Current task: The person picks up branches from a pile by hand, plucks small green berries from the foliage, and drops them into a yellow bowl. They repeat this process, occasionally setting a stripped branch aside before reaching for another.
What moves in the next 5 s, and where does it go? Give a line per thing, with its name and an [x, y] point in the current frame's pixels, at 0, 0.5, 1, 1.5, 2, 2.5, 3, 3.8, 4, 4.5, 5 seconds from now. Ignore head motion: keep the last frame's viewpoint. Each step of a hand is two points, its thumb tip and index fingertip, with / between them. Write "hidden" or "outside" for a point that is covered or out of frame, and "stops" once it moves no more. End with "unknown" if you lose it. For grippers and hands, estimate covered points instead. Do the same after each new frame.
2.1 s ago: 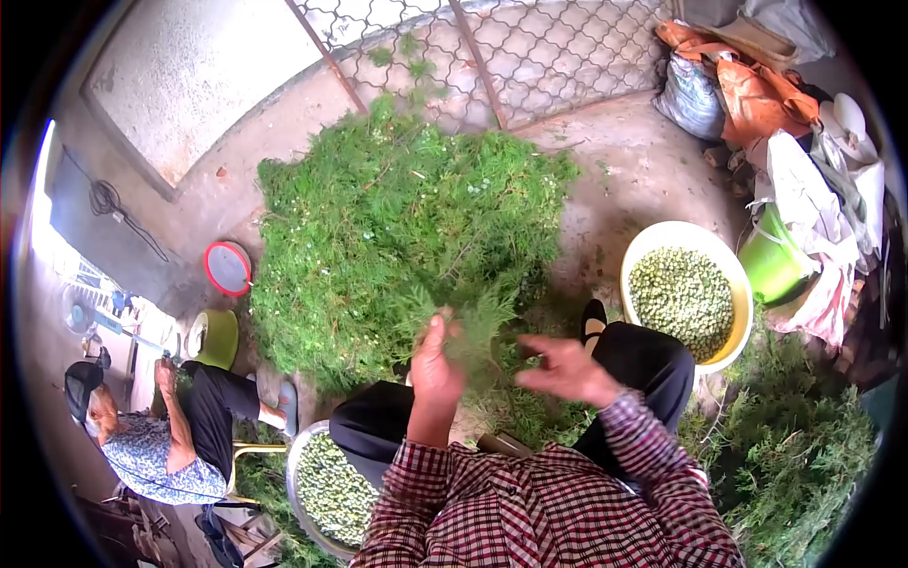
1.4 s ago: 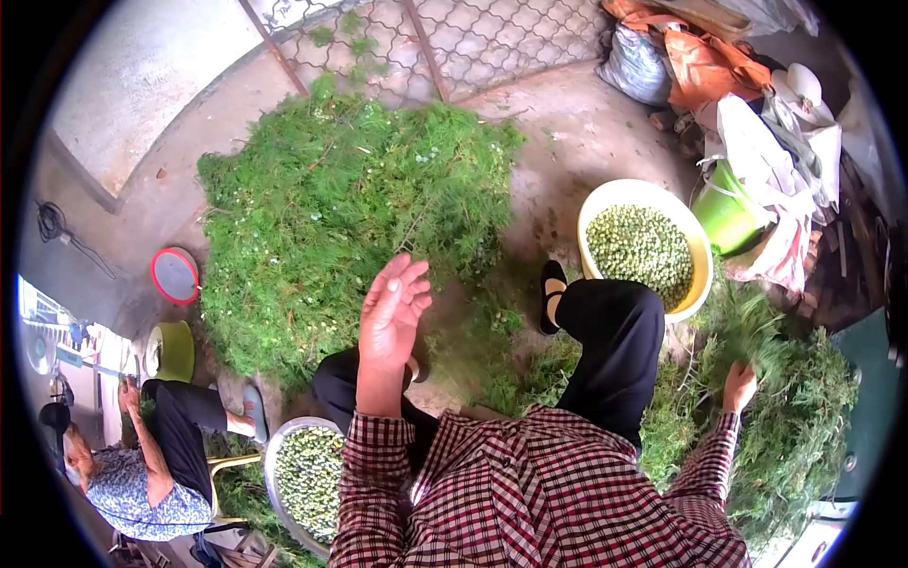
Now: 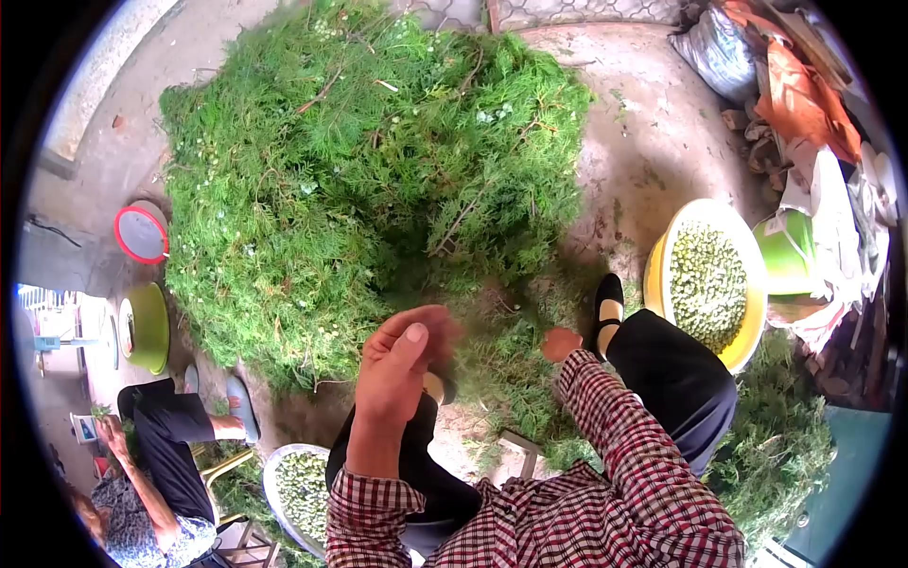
green cypress branch with berries: [511, 355] [536, 367] [543, 361] [545, 344] [550, 358] [491, 323] [487, 328] [435, 299] [439, 309] [442, 312] [437, 296]
left hand: [419, 326]/[440, 311] [498, 342]/[506, 330] [532, 335]/[535, 314] [535, 347]/[540, 327] [553, 359]/[560, 342] [511, 356]/[520, 339] [496, 345]/[496, 340] [454, 301]/[454, 290] [443, 303]/[445, 289] [455, 309]/[460, 300] [414, 290]/[426, 278]
right hand: [545, 344]/[552, 344] [596, 353]/[588, 348] [577, 416]/[562, 398] [622, 374]/[646, 302] [602, 379]/[602, 361] [663, 393]/[654, 385] [538, 419]/[534, 388] [546, 483]/[526, 462] [554, 456]/[542, 437] [496, 388]/[501, 384] [552, 434]/[543, 422]

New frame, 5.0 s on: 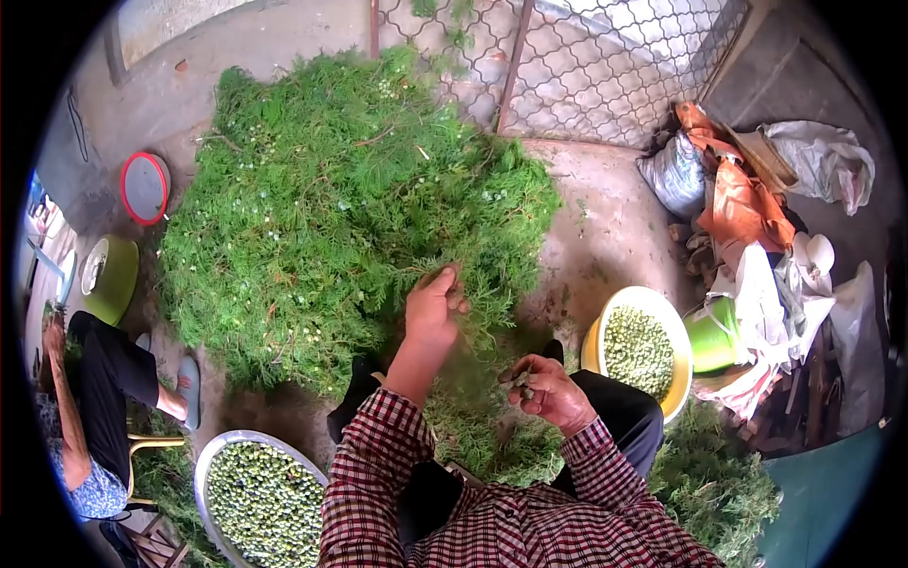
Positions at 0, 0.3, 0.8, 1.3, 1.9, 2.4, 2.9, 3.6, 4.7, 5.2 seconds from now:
green cypress branch with berries: [461, 277] [463, 276] [472, 288] [470, 293] [460, 279] [459, 281] [461, 282] [457, 278] [529, 342] hidden
left hand: [450, 268]/[455, 265] [453, 267]/[458, 266] [458, 272]/[463, 269] [459, 271]/[465, 270] [444, 267]/[448, 265] [445, 266]/[448, 263] [449, 268]/[452, 265] [431, 256]/[436, 254] [514, 349]/[506, 305] [469, 311]/[465, 290]
right hand: [529, 375]/[521, 372] [506, 373]/[492, 365] [494, 350]/[490, 346] [488, 358]/[487, 363] [490, 372]/[477, 367] [480, 350]/[482, 345] [484, 344]/[495, 350] [518, 382]/[515, 367] [507, 383]/[510, 373] [503, 415]/[500, 405]

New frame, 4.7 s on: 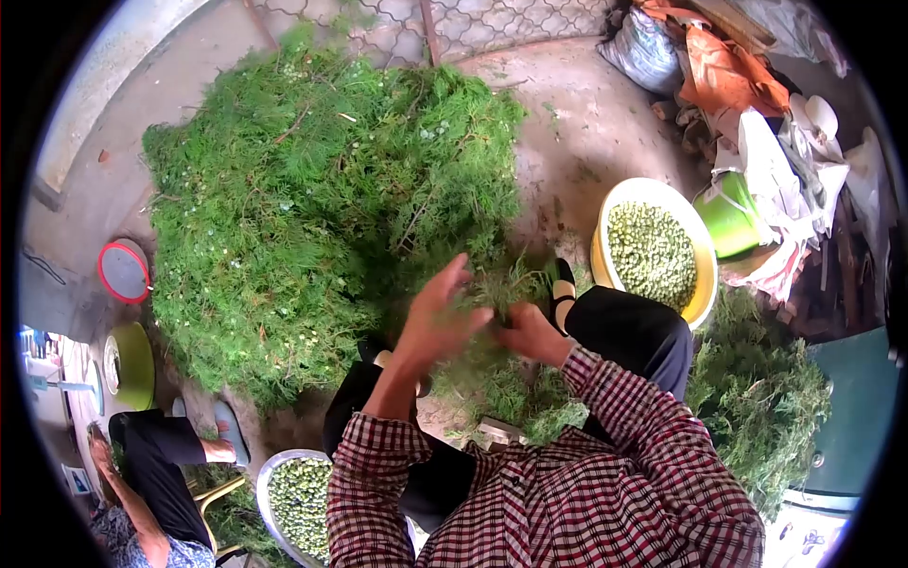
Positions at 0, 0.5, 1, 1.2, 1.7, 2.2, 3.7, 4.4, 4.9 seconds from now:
small green cypress sprig: hidden hidden hidden hidden hidden hidden [476, 301] [473, 326] [452, 293]
left hand: [483, 308]/[462, 258] [413, 284]/[407, 260] [424, 273]/[416, 261] [420, 278]/[413, 267] [414, 280]/[408, 267] [403, 275]/[407, 264] [389, 293]/[388, 278] [385, 295]/[385, 282] [433, 301]/[417, 287]
right hand: [493, 343]/[497, 328] [520, 359]/[515, 348] [511, 337]/[508, 334] [497, 314]/[492, 313] [484, 317]/[482, 306] [498, 318]/[496, 320] [477, 313]/[476, 318] [471, 331]/[488, 338] [457, 332]/[462, 323]

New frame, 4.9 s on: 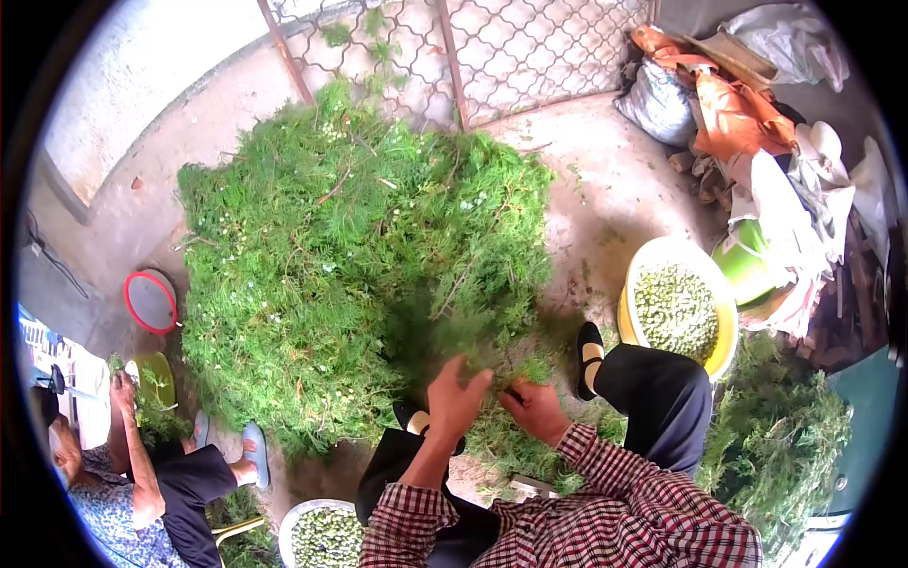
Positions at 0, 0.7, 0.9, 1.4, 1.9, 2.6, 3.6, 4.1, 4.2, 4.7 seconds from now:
leafy cypress sprig: hidden hidden hidden [472, 362] [482, 360] [530, 387] [579, 393] [589, 388] [591, 385] [650, 380]
left hand: [480, 370]/[463, 355] [499, 437]/[509, 415] [485, 418]/[494, 401] [474, 418]/[482, 397] [497, 385]/[494, 378] [522, 422]/[526, 414] [569, 422]/[569, 424] [585, 423]/[586, 418] [586, 421]/[587, 416] [640, 391]/[640, 389]
right hand: [501, 398]/[505, 389] [603, 339]/[609, 324] [527, 380]/[530, 364] [476, 369]/[480, 361] [520, 434]/[508, 411] [602, 415]/[594, 414] [598, 389]/[587, 382] [614, 414]/[599, 418] [612, 416]/[602, 418] [730, 312]/[734, 303]

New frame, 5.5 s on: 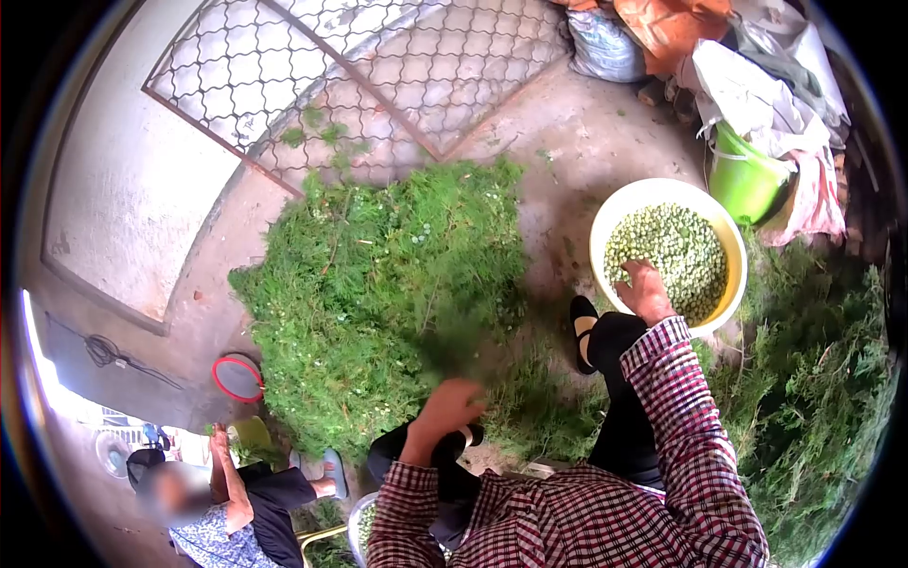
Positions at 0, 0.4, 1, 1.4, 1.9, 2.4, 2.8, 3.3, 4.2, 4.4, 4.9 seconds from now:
long cypress branch with pale stem: hidden hidden [481, 303] [482, 308] [454, 300] [422, 328] [376, 323] [356, 320] [382, 312] [365, 318] [379, 328]
left hand: [484, 409]/[480, 389] [448, 376]/[444, 363] [424, 360]/[419, 350] [416, 360]/[412, 348] [422, 362]/[417, 351] [420, 343]/[413, 322] [394, 329]/[396, 319] [366, 319]/[372, 311] [386, 314]/[404, 316] [345, 315]/[363, 320] [321, 319]/[328, 310]
right hand: [620, 284]/[625, 266] [586, 296]/[593, 281] [494, 305]/[505, 299] [493, 308]/[494, 307] [464, 312]/[472, 314] [424, 328]/[432, 328] [386, 327]/[400, 339] [415, 293]/[421, 286] [426, 299]/[422, 284] [438, 324]/[434, 303] [432, 336]/[427, 324]

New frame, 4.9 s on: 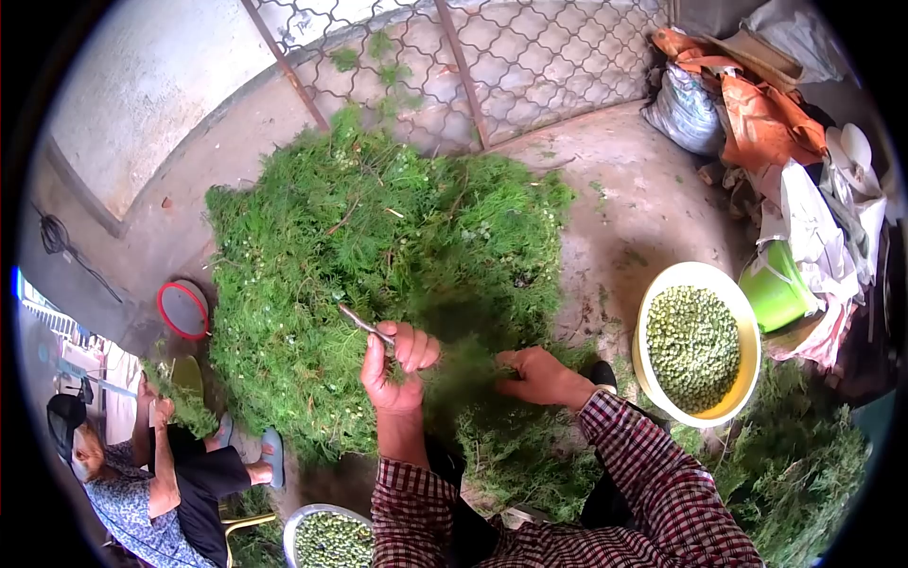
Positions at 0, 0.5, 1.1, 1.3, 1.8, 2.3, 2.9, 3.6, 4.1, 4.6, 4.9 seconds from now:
long cypress branch with pale stem: [447, 366] [445, 354] [510, 260] [540, 265] [611, 250] hidden hidden hidden hidden hidden hidden
thin cypress twig with broken end: hidden hidden [467, 326] [450, 324] [353, 327] [355, 329] [357, 329] hidden hidden hidden hidden
small cypress sprig with berries: hidden hidden hidden hidden hidden hidden [487, 329] [508, 335] [520, 344] [437, 299] [434, 303]
left hand: [369, 336]/[389, 329] [380, 326]/[402, 304] [496, 341]/[497, 343] [461, 333]/[463, 331] [362, 332]/[362, 327] [356, 330]/[364, 325] [353, 331]/[359, 327] [493, 370]/[491, 339] [505, 383]/[507, 379] [430, 328]/[433, 333] [434, 327]/[437, 332]
right hand: [501, 386]/[495, 367] [496, 392]/[487, 378] [523, 348]/[520, 334] [539, 330]/[540, 318] [592, 287]/[595, 273] [534, 326]/[538, 300] [485, 365]/[475, 344] [503, 351]/[501, 345] [521, 368]/[517, 354] [534, 345]/[530, 345] [513, 371]/[511, 359]

